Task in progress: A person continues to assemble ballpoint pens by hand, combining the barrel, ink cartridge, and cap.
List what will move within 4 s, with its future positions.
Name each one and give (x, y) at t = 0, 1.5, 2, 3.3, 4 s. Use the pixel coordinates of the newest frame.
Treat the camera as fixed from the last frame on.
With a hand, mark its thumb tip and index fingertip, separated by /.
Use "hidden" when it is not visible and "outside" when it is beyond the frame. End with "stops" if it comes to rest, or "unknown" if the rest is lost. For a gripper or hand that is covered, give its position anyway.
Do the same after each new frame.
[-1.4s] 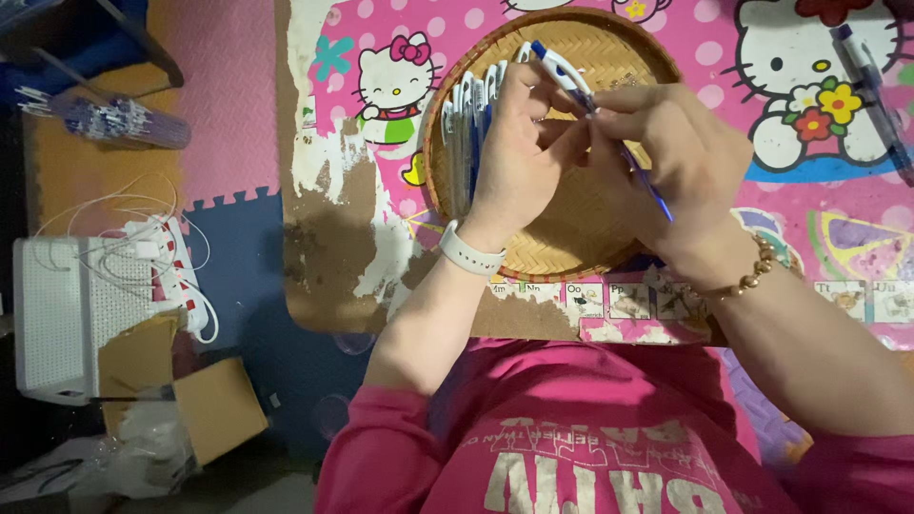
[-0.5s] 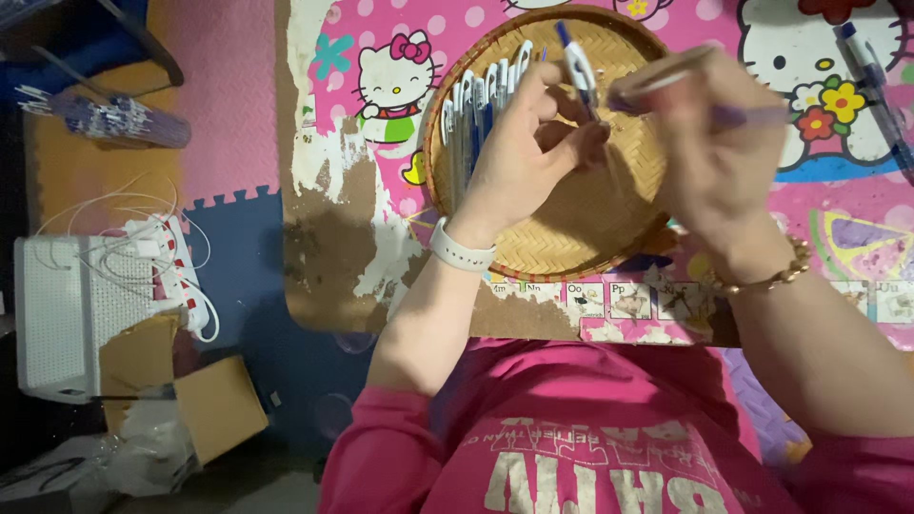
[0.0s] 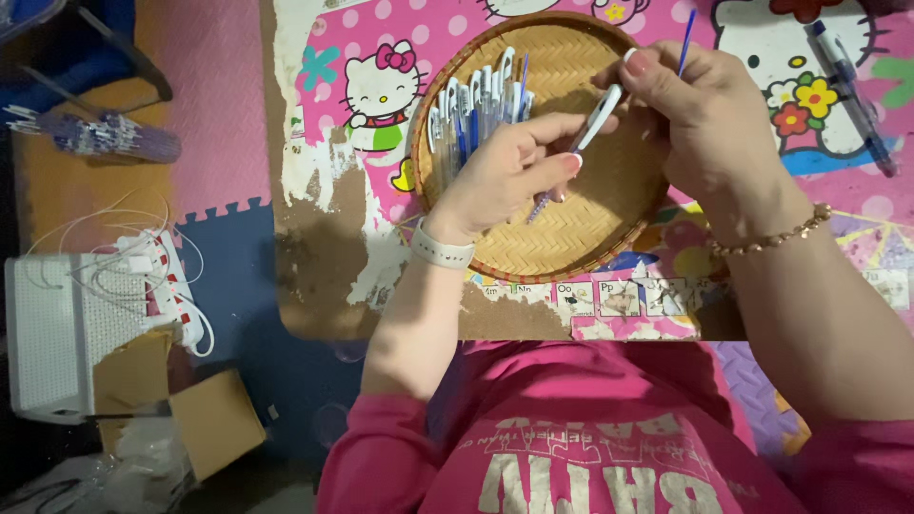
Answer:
blue ink refill: (685, 46) hidden hidden hidden (605, 106)
clear pen with white clip: (578, 143) (554, 145) (516, 117) (538, 127) (493, 104)
blue ink refill: hidden (660, 61) (638, 72) (655, 49) hidden
short blue pen plunger: hidden (709, 28) (698, 30) (701, 48) (548, 124)
left hand: (582, 163)/(612, 122) (547, 161)/(594, 105) (553, 115)/(568, 94) (564, 121)/(572, 90) (512, 112)/(501, 82)
right hand: (625, 56)/(604, 78) (727, 17)/(728, 28) outside/(705, 6) (709, 6)/(749, 52) (561, 123)/(560, 141)

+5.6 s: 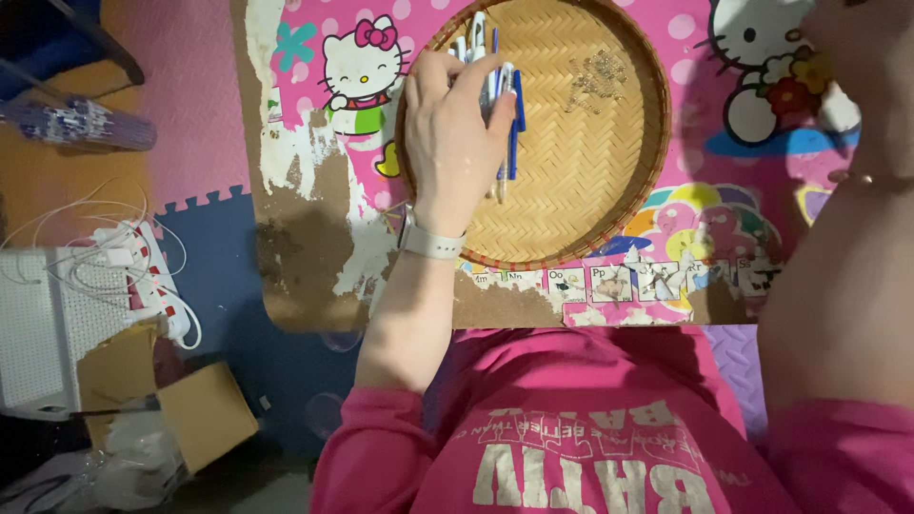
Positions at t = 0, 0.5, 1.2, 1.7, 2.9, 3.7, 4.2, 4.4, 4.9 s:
blue ink refill: hidden (709, 27) (673, 84) (627, 137) (634, 114) (673, 17) (620, 62) (578, 92) (739, 42)
clear pen with white clip: hidden (581, 108) (551, 91) (550, 88) (548, 86) (572, 161) (503, 92) (501, 90) (621, 48)
short blue pen plunger: hidden (607, 23) (518, 15) (506, 28) (507, 27) (609, 75) (582, 134) (527, 154) (527, 154)
left hand: (506, 94)/(496, 56) (577, 118)/(578, 75) (567, 108)/(555, 44) (566, 109)/(551, 50) (566, 106)/(549, 16) (581, 181)/(609, 135) (496, 73)/(478, 11) (475, 50)/(465, 5) (508, 69)/(519, 46)
right hand: (831, 7)/(831, 34) (623, 38)/(623, 56) (584, 80)/(585, 74) (575, 102)/(548, 110) (574, 97)/(584, 100) (622, 40)/(625, 64) (585, 92)/(585, 84) (555, 113)/(552, 91) (647, 28)/(647, 17)

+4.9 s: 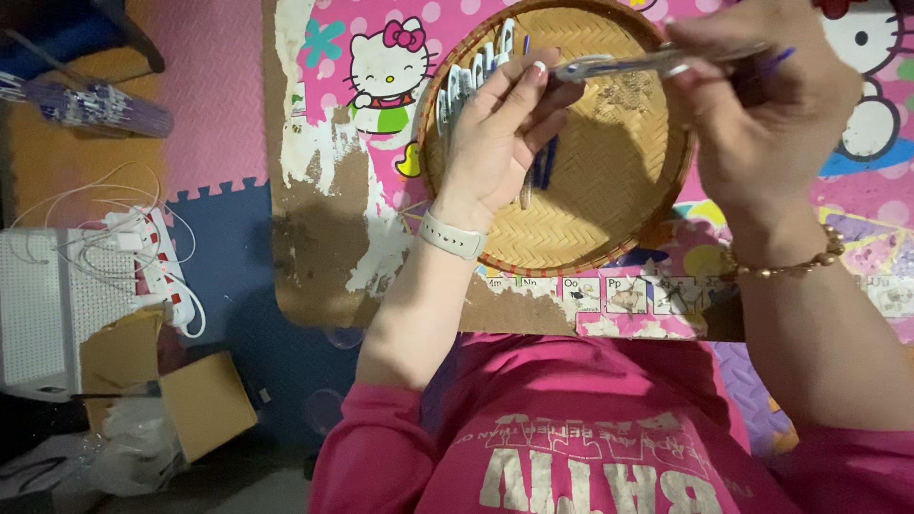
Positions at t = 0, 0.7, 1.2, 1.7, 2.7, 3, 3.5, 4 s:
blue ink refill: (775, 61) (745, 37) (706, 46) (781, 20) (543, 167) hidden hidden hidden
clear pen with white clip: (657, 61) (694, 37) (687, 57) (661, 99) hidden hidden hidden hidden
blue ink refill: hidden (580, 63) (485, 76) hidden hidden hidden hidden hidden
left hand: (536, 77)/(549, 55) (514, 65)/(517, 45) (454, 52)/(449, 36) (490, 74)/(484, 54) (545, 89)/(513, 16) (539, 113)/(517, 32) (541, 109)/(517, 35) (540, 98)/(514, 26)
right hand: (683, 44)/(684, 32) (669, 49)/(675, 61) (674, 74)/(709, 94) (705, 17)/(665, 39) (564, 170)/(539, 122) unknown

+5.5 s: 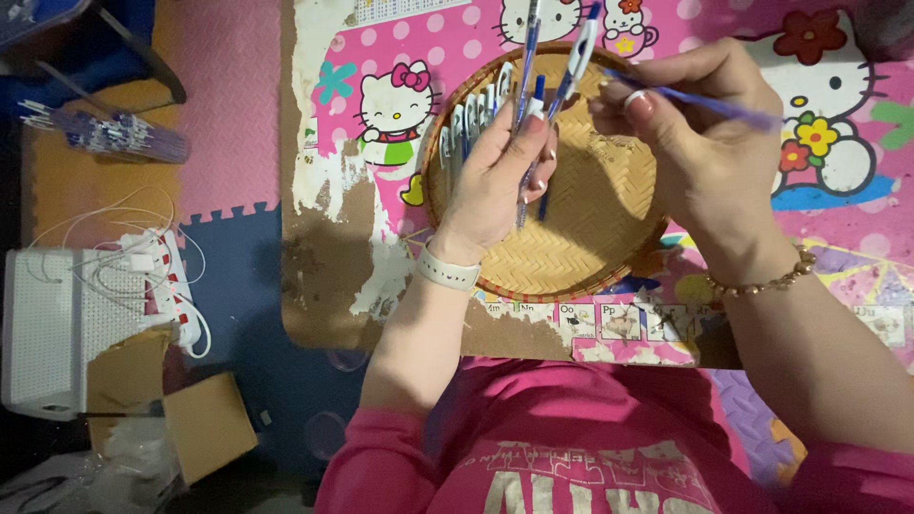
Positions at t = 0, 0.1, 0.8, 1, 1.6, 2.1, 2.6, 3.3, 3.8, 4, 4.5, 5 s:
blue ink refill: (690, 99) (689, 105) (665, 159) (654, 168) (631, 178) (646, 171) (659, 149) (631, 200) (650, 176) (743, 133) (727, 52) (661, 97)
clear pen with white clip: (566, 89) (570, 87) (582, 101) (581, 104) (576, 107) (574, 108) (576, 110) (577, 108) (577, 107) (582, 99) (602, 134) (564, 119)
clear pen with white clip and blue button: (530, 140) (531, 141) (554, 127) (554, 130) (554, 129) (554, 130) (556, 132) (555, 133) (555, 129) (557, 121) (572, 141) (531, 122)
clear pen with blue refill: (528, 60) (530, 61) (558, 63) (555, 66) (548, 69) (553, 74) (556, 72) (549, 73) (552, 74) (561, 75) (596, 99) (539, 90)
short blue pen plunger: (594, 11) (601, 12) (598, 33) (585, 39) (568, 46) (567, 46) (570, 49) (559, 49) (567, 37) (589, 24) (628, 69) (662, 107)
left hand: (541, 123)/(554, 121) (541, 121)/(552, 130) (565, 136)/(574, 97) (570, 138)/(578, 106) (569, 136)/(576, 109) (569, 139)/(580, 107) (570, 141)/(581, 108) (574, 139)/(581, 112) (568, 141)/(580, 113) (569, 137)/(584, 104) (580, 158)/(593, 137) (534, 135)/(555, 113)
right hand: (638, 93)/(650, 78) (628, 97)/(647, 80) (621, 117)/(615, 126) (621, 137)/(610, 168) (603, 125)/(609, 141) (619, 137)/(596, 142) (603, 117)/(613, 129) (605, 129)/(606, 147) (607, 126)/(604, 135) (707, 98)/(653, 88) (672, 55)/(679, 78) (685, 67)/(732, 97)

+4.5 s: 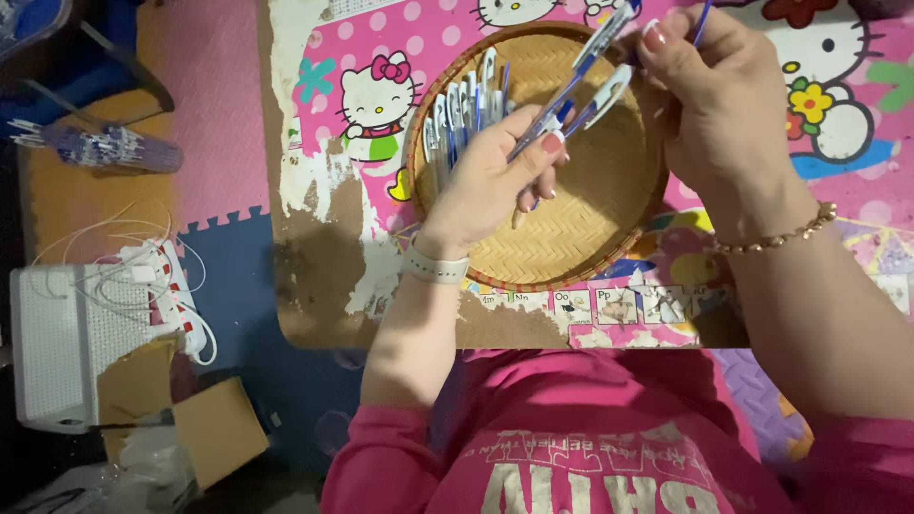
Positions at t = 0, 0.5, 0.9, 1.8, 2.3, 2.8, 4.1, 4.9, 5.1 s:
blue ink refill: (703, 23) (640, 75) (603, 105) (632, 59) hidden hidden hidden (575, 127) (542, 137)
clear pen with white clip: (583, 117) (544, 104) (541, 108) (517, 113) (510, 86) (477, 96) (470, 92) stops
clear pen with white clip and blue button: (553, 126) (510, 110) (513, 110) (438, 97) (400, 89) (418, 86) hidden hidden hidden
clear pen with blue refill: (574, 81) (516, 75) (516, 81) (425, 71) (378, 65) (407, 84) (409, 93) (413, 107) (408, 109)
blue ink refill: hidden hidden hidden hidden (630, 49) (610, 116) hidden hidden hidden
short blue pen plunger: hidden (561, 188) (561, 188) (561, 188) (561, 188) (561, 188) (561, 188) (561, 188) (528, 191)
short blue pen plunger: (604, 46) (642, 84) (557, 211) stops
clear pen barrel with white clip: hidden (543, 163) (543, 163) (543, 163) (543, 163) (543, 163) (543, 163) (543, 163) (535, 141)
left hand: (561, 143)/(575, 120) (513, 122)/(535, 98) (519, 120)/(532, 112) (448, 97)/(458, 73) (411, 89)/(423, 65) (427, 90)/(426, 65) (425, 83)/(406, 59) (429, 86)/(399, 55) (422, 84)/(395, 58)
right hand: (647, 30)/(656, 53) (664, 42)/(712, 69) (571, 140)/(586, 154) (585, 90)/(565, 95) (673, 39)/(701, 50) (617, 88)/(626, 72) (635, 53)/(648, 80) (561, 152)/(610, 174) (537, 159)/(577, 166)

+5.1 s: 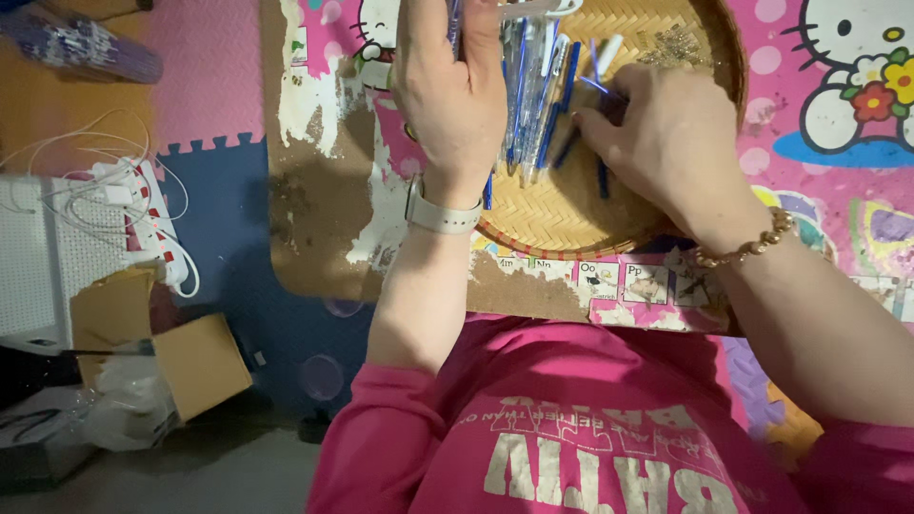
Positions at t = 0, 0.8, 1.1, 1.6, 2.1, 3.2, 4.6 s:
blue ink refill: (594, 84) (602, 83) (596, 83) (603, 75) (666, 35) outside (768, 11)
clear pen with white clip: (531, 9) (562, 14) (573, 33) (558, 39) hidden hidden hidden
clear pen with white clip and blue button: hidden hidden hidden (528, 7) (572, 29) (660, 34) (633, 30)
clear pen with blue refill: (454, 26) (505, 12) (515, 12) outside outside outside outside
short blue pen plunger: (567, 147) (567, 110) hidden hidden hidden hidden hidden
left hand: outside (510, 27)/(500, 21) (518, 26)/(508, 34) (534, 13)/outside (568, 31)/(583, 8) (603, 54)/outside (624, 70)/(625, 44)
right hand: (585, 110)/(627, 123) (598, 137)/(586, 70) (591, 134)/(583, 102) (585, 111)/(575, 75) (620, 40)/(617, 73) outside outside

